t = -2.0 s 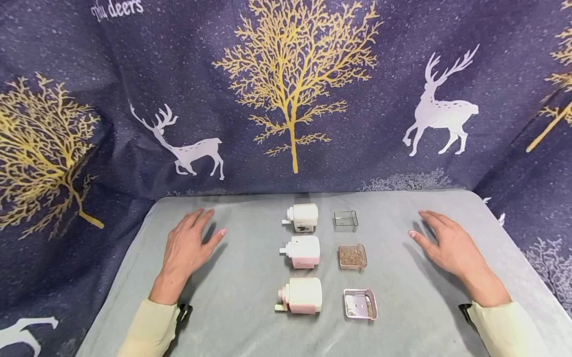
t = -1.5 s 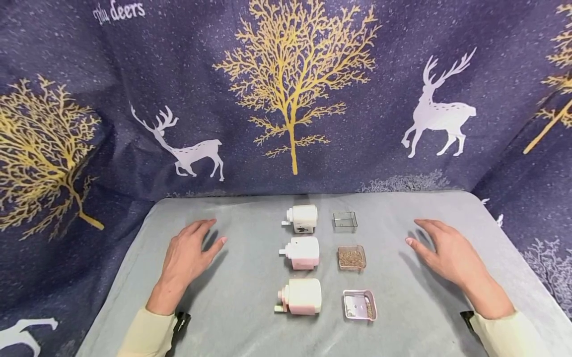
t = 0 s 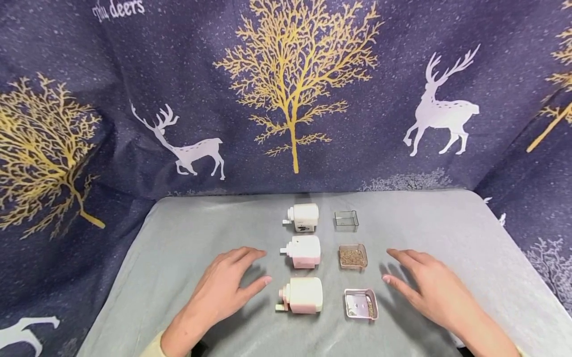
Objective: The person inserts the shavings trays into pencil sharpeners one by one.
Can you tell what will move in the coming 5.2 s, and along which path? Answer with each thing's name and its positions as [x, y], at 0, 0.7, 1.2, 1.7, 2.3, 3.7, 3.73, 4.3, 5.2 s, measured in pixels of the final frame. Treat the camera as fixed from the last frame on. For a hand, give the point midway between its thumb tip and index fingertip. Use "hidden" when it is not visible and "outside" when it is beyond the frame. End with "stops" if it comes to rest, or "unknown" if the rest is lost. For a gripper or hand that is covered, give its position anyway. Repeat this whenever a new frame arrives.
clear pink shavings tray, nearly empty: [360, 304] [360, 304] [360, 304] [360, 304] [356, 303] [344, 302] [344, 302] [337, 303] [331, 303]
left hand: [267, 267] [291, 289] [298, 294] stops
right hand: [386, 265] [367, 297] [367, 306] [367, 312] [363, 312] [349, 310] [349, 310] [342, 310] [336, 312]

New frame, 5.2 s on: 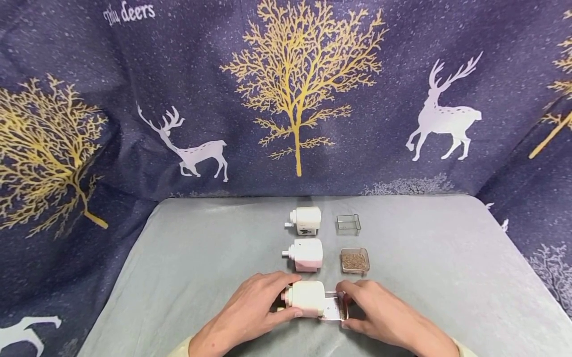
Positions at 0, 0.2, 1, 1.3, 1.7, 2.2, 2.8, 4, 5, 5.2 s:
right hand: [338, 315] [338, 313] [336, 311] [334, 311] [331, 310] [327, 309] [326, 310] [320, 310] stops

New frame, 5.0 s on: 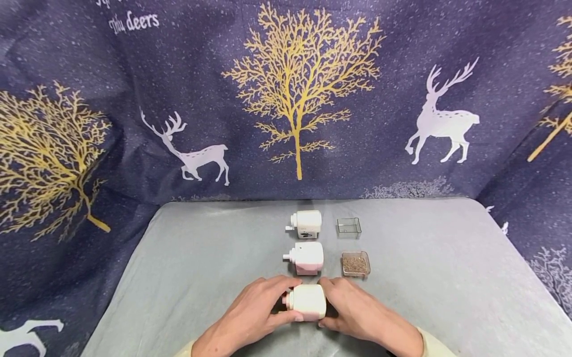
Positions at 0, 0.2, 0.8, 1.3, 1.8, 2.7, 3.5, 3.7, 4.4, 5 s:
left hand: [301, 302] [301, 302] [302, 302] [300, 297] [293, 284] [286, 261] [298, 254] stops
right hand: [320, 313] [320, 314] [319, 313] [320, 305] [335, 285] [362, 261] [364, 262] [364, 262] [362, 266] [359, 268]

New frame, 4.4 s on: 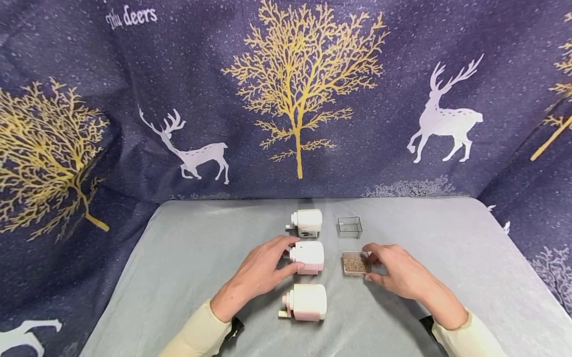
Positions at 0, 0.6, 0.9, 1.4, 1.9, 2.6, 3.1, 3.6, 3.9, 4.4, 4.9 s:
clear tray full of brown shavings: [356, 263] [352, 264] [349, 264] [344, 264] [338, 263] [332, 263] [330, 263] stops
right hand: [364, 266] [360, 267] [358, 266] [353, 265] [346, 265] [340, 264] [337, 264] [332, 263] [330, 264] [326, 266] [325, 269]

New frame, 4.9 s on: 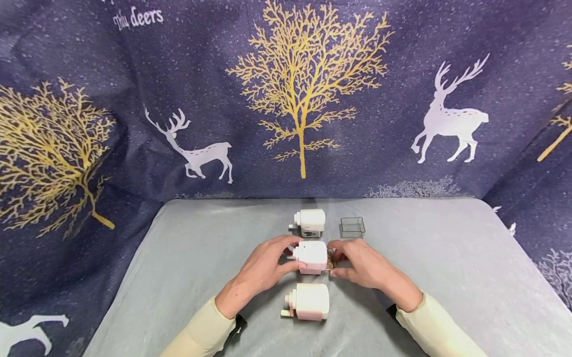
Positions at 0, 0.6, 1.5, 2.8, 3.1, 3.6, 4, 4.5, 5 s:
left hand: [303, 253] [303, 254] [303, 254] [303, 253] [303, 253] [303, 253] [301, 249] [296, 241] [290, 232]
right hand: [328, 268] [324, 268] [322, 269] [320, 268] [321, 268] [321, 269] [324, 267] [336, 249] [348, 237]

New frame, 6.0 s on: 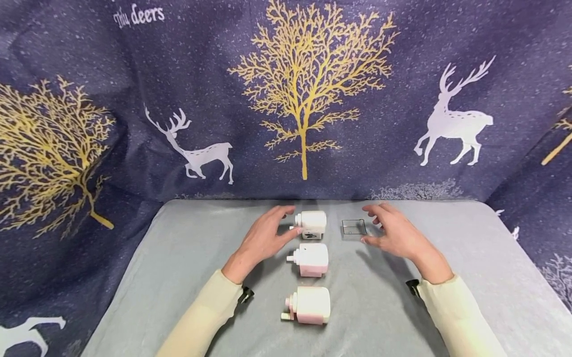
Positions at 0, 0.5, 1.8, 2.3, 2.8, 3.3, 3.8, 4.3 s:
clear gray shavings tray: [353, 229] [354, 229] [353, 229] [348, 229] [343, 228] [339, 229] [333, 229] [331, 228]
right hand: [361, 225] [361, 228] [360, 229] [356, 228] [351, 227] [346, 227] [342, 228] [337, 229]

